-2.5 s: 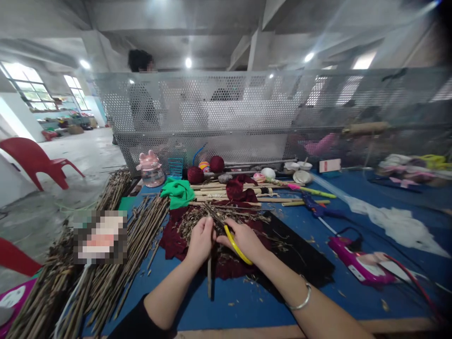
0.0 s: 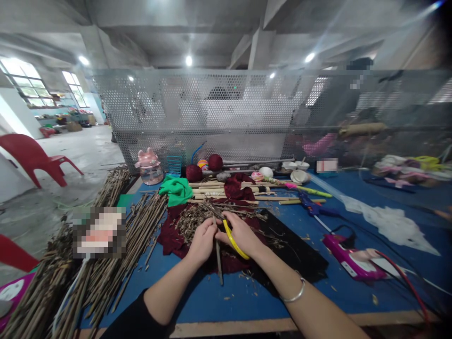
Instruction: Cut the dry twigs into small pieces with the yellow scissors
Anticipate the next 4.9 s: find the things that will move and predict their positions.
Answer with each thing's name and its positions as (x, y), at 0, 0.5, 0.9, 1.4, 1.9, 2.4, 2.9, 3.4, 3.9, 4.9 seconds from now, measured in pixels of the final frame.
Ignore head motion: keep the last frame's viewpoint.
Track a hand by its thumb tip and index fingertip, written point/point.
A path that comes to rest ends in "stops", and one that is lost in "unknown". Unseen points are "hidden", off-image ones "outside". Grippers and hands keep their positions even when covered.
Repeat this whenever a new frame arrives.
yellow-handled scissors: (226, 227) (251, 208) (228, 223) (226, 226) (226, 225) (230, 220) (226, 221) stops
dry brown twig: (218, 250) (215, 236) (214, 239) (216, 241) (215, 244) (216, 242) (217, 241) (218, 245) (212, 237) (217, 239)
left hand: (216, 224)/(222, 224) (215, 217)/(216, 213) (217, 220)/(219, 217) (219, 222)/(223, 216) (218, 222)/(222, 221) (218, 220)/(223, 221) (219, 220)/(222, 230) (218, 220)/(222, 222) (212, 215)/(218, 217) (219, 220)/(220, 216)
right hand: (217, 234)/(221, 214) (237, 208)/(238, 212) (219, 230)/(223, 214) (214, 233)/(222, 226) (216, 229)/(224, 229) (224, 223)/(228, 235) (217, 235)/(221, 225) (218, 229)/(225, 234) (220, 229)/(228, 230) (217, 232)/(219, 225)

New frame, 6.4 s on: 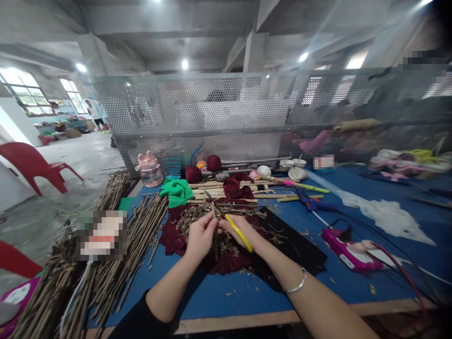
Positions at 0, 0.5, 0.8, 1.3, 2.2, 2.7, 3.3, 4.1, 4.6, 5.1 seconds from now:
dry brown twig: (215, 234) (216, 233) (217, 234) (216, 235) (211, 229) (215, 223) (213, 223) (210, 221) (210, 217) (214, 220)
left hand: (218, 220)/(221, 213) (218, 219)/(224, 217) (219, 220)/(225, 216) (218, 217)/(221, 211) (213, 214)/(212, 216) (218, 217)/(220, 214) (216, 217)/(218, 214) (212, 213)/(216, 214) (211, 206)/(214, 208) (215, 211)/(213, 218)
right hand: (218, 223)/(222, 232) (216, 232)/(221, 220) (216, 231)/(225, 226) (219, 223)/(224, 233) (217, 230)/(221, 224) (224, 231)/(215, 222) (219, 223)/(221, 231) (220, 220)/(228, 223) (215, 223)/(218, 213) (213, 226)/(220, 217)

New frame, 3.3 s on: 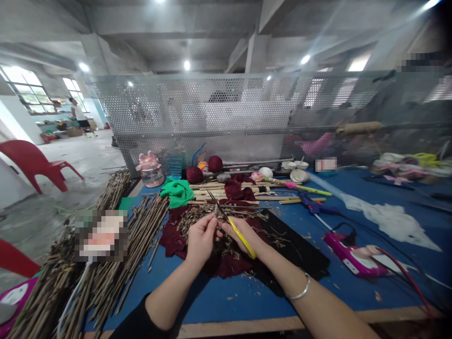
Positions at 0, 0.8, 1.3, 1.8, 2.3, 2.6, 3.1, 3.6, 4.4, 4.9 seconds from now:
left hand: (218, 219)/(219, 216) (214, 215)/(217, 216) (212, 208)/(216, 209) (217, 213)/(214, 220) (212, 213)/(211, 219) (215, 215)/(213, 220) (216, 215)/(213, 220) (212, 213)/(214, 220) (211, 214)/(212, 223) (214, 215)/(216, 221)
right hand: (221, 226)/(222, 234) (221, 222)/(230, 225) (216, 225)/(220, 214) (214, 228)/(221, 219) (211, 227)/(219, 224) (211, 227)/(220, 224) (211, 228)/(220, 224) (218, 224)/(215, 231) (211, 228)/(218, 229) (212, 229)/(220, 223)

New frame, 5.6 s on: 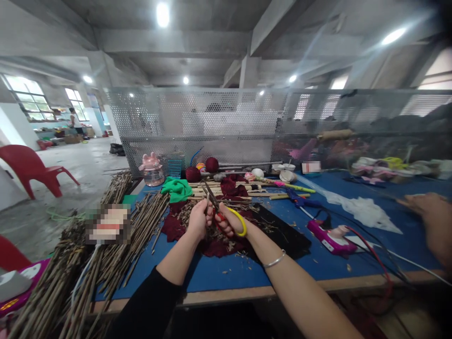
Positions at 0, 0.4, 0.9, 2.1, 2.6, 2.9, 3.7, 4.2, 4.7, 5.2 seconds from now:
yellow-handled scissors: (222, 210) (221, 203) (239, 202) (225, 208) (225, 207) (225, 208) (224, 210) stops
dry brown twig: (208, 207) (208, 206) (225, 219) (213, 208) (214, 208) (215, 210) (215, 217) stops
left hand: (208, 198)/(210, 205) (210, 197)/(211, 205) (230, 227)/(222, 227) (216, 203)/(216, 203) (215, 203)/(215, 201) (216, 205)/(216, 203) (217, 207)/(218, 208) (215, 206)/(214, 207) stops
right hand: (220, 202)/(220, 220) (216, 204)/(222, 215) (231, 204)/(235, 211) (219, 216)/(226, 203) (218, 217)/(227, 203) (218, 217)/(227, 205) (216, 218)/(226, 207) (215, 218)/(224, 213) (215, 220)/(224, 209) (215, 222)/(221, 208)

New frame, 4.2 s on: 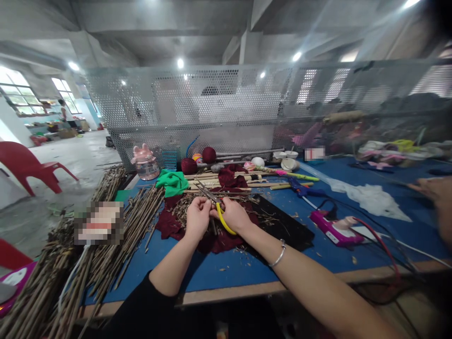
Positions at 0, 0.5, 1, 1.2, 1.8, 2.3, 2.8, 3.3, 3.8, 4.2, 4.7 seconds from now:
left hand: (211, 200)/(210, 201) (213, 201)/(208, 202) (213, 200)/(209, 201) (215, 201)/(210, 202) (214, 200)/(207, 203) (213, 200)/(208, 203) (213, 200)/(209, 204) (215, 197)/(213, 199) (212, 200)/(214, 201) (210, 200)/(214, 205) (213, 201)/(219, 205)

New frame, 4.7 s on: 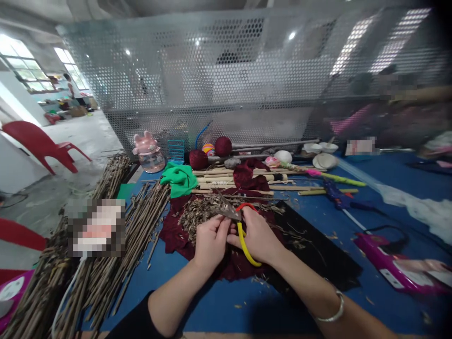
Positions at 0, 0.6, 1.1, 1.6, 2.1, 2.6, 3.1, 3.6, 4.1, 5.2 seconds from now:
yellow-handled scissors: (239, 225) (234, 221) (244, 214) (237, 220) (236, 221) (238, 224) stops
dry brown twig: (227, 228) (223, 223) (208, 207) (214, 211) (221, 215) (226, 220) (224, 220) (227, 220) stops
left hand: (229, 219)/(236, 223) (224, 218)/(228, 217) (212, 209)/(217, 210) (218, 211)/(220, 212) (223, 215)/(225, 212) (229, 220)/(233, 220) (227, 219)/(230, 222) (230, 221)/(232, 217) (231, 222)/(234, 218) (233, 223)/(235, 221)
right hand: (231, 233)/(240, 221) (226, 228)/(237, 226) (236, 218)/(245, 223) (228, 233)/(234, 213) (227, 233)/(233, 215) (225, 238)/(237, 222) (226, 237)/(236, 225) (227, 236)/(236, 222) (227, 236)/(236, 222) (224, 239)/(235, 223)

